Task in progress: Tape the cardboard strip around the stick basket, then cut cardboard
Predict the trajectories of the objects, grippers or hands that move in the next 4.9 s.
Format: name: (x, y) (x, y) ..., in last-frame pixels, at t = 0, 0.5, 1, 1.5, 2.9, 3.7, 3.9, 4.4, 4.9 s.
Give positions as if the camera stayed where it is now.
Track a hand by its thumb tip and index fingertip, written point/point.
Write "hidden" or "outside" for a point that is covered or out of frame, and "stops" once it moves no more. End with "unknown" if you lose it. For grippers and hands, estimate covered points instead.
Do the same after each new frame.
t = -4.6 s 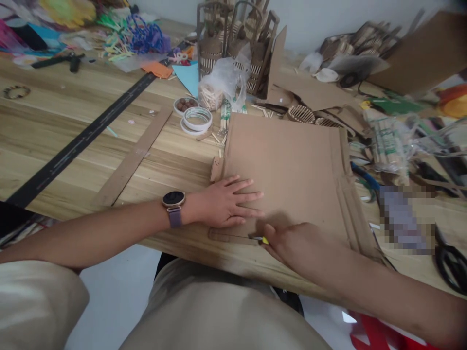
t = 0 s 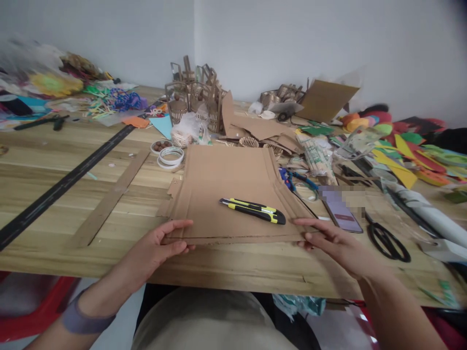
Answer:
yellow and black utility knife: (254, 210) (254, 210) (254, 210) (243, 208) (238, 191) (238, 191) (238, 191) (241, 195) (351, 254)
large cardboard sheet: (232, 191) (229, 194) (229, 195) (225, 196) (225, 194) (222, 198) (223, 200) stops
left hand: (189, 241)/(190, 224) (177, 244)/(177, 220) (179, 246)/(179, 225) (170, 251)/(170, 226) (213, 238)/(215, 224) (204, 247)/(216, 234) (208, 263)/(221, 245) (210, 288)/(225, 248) (233, 260)/(230, 246)
right hand: (304, 233)/(291, 222) (297, 243)/(293, 223) (300, 242)/(300, 218) (251, 232)/(236, 217) (243, 237)/(235, 223) (288, 247)/(266, 232) (274, 257)/(265, 238) (247, 199)/(243, 193) (351, 254)/(341, 263)

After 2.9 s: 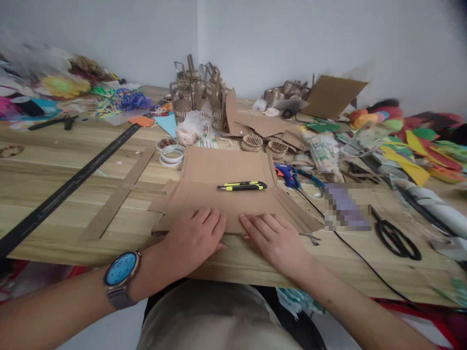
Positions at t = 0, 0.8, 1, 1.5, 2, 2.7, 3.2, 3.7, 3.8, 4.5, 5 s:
yellow and black utility knife: (243, 186) (243, 186) (243, 186) (246, 191) (359, 248) (345, 291) (334, 290) (323, 290) (321, 288) (319, 291) (309, 289)
large cardboard sheet: (231, 190) (227, 194) (228, 196) (230, 198) (230, 196) (219, 195) stops
left hand: (219, 233)/(220, 219) (210, 241)/(222, 229) (214, 257)/(226, 240) (216, 281)/(230, 243) (239, 254)/(235, 241) (303, 236)/(298, 236) (303, 236)/(300, 237) (304, 240)/(302, 240) stops
right hand: (248, 231)/(240, 219) (293, 243)/(271, 228) (279, 253)/(270, 234) (252, 196)/(248, 190) (358, 250)/(348, 259) (343, 291)/(346, 320) (331, 289)/(335, 320) (317, 284)/(320, 313) (319, 287)/(325, 307) (317, 307)/(308, 275) (308, 307)/(300, 276)

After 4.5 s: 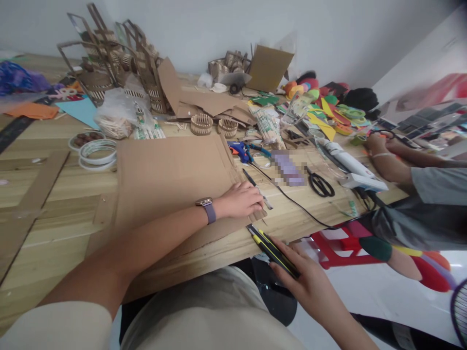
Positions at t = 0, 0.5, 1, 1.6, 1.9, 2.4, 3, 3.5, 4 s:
yellow and black utility knife: (273, 252) (266, 254) (263, 254) (260, 246) (257, 248) (251, 251) (246, 253) (242, 257) (240, 256)
left hand: (260, 209)/(260, 208) (260, 207)/(260, 208) (262, 203)/(260, 204) (231, 212)/(241, 203) stops
right hand: (276, 260)/(267, 237) (270, 264)/(261, 240) (266, 262)/(258, 239) (263, 253)/(258, 232) (261, 257)/(255, 235) (257, 259)/(251, 238) (254, 263)/(247, 241) (250, 267)/(242, 242) (247, 264)/(240, 241)

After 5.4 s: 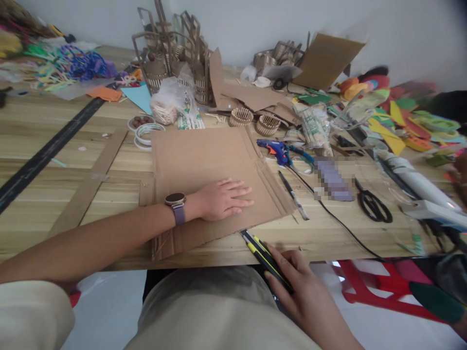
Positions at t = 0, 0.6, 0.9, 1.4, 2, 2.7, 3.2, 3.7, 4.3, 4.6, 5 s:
yellow and black utility knife: (265, 259) (262, 254) (261, 249) (255, 250) (243, 254) (235, 256) (229, 256) (232, 255) (236, 250) (236, 252) (232, 257)
large cardboard sheet: (210, 183) (211, 180) (212, 176) (211, 176) (212, 175) (213, 175) (215, 176) (219, 176) (218, 169) stops
right hand: (271, 270)/(261, 242) (268, 260)/(258, 236) (267, 259)/(260, 234) (260, 264)/(254, 241) (250, 265)/(242, 242) (244, 268)/(238, 246) (237, 267)/(232, 244) (243, 268)/(237, 242) (243, 265)/(241, 235) (244, 266)/(239, 237) (240, 268)/(234, 239)

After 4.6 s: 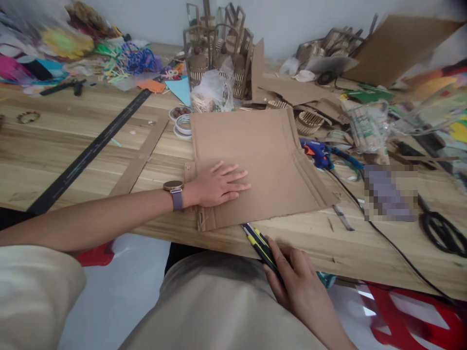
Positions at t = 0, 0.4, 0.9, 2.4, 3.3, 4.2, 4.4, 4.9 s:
yellow and black utility knife: (261, 248) (257, 252) (250, 249) (231, 250) stops
large cardboard sheet: (250, 165) (250, 166) (251, 164) (253, 167) (254, 166) (255, 168) (256, 171) (257, 172)
right hand: (268, 264)/(266, 234) (264, 265)/(261, 235) (258, 265)/(254, 235) (241, 260)/(234, 239) (240, 261)/(232, 241) (239, 261)/(231, 242) (241, 259)/(232, 241) (244, 256)/(233, 242)

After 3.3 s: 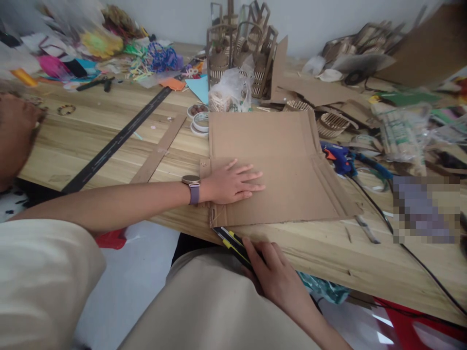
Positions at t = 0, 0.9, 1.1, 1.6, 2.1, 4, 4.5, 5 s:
yellow and black utility knife: (236, 248) (235, 247) (235, 246) (236, 246) (264, 257) (314, 254) stops
large cardboard sheet: (269, 166) (269, 169) (271, 171) (272, 173) (270, 174) (235, 85) (254, 110) (267, 126)
thin cardboard strip: hidden hidden hidden hidden hidden (253, 209) (261, 178) (259, 161)
left hand: (251, 195)/(263, 188) (250, 196)/(264, 190) (250, 197)/(263, 192) (250, 198)/(264, 192) (249, 198)/(259, 189) (180, 147)/(172, 139) unknown
right hand: (247, 260)/(241, 239) (247, 260)/(240, 240) (249, 259)/(241, 239) (252, 256)/(242, 240) (284, 265)/(269, 245) (334, 214)/(323, 222) (343, 202)/(324, 201) (325, 188)/(310, 188)

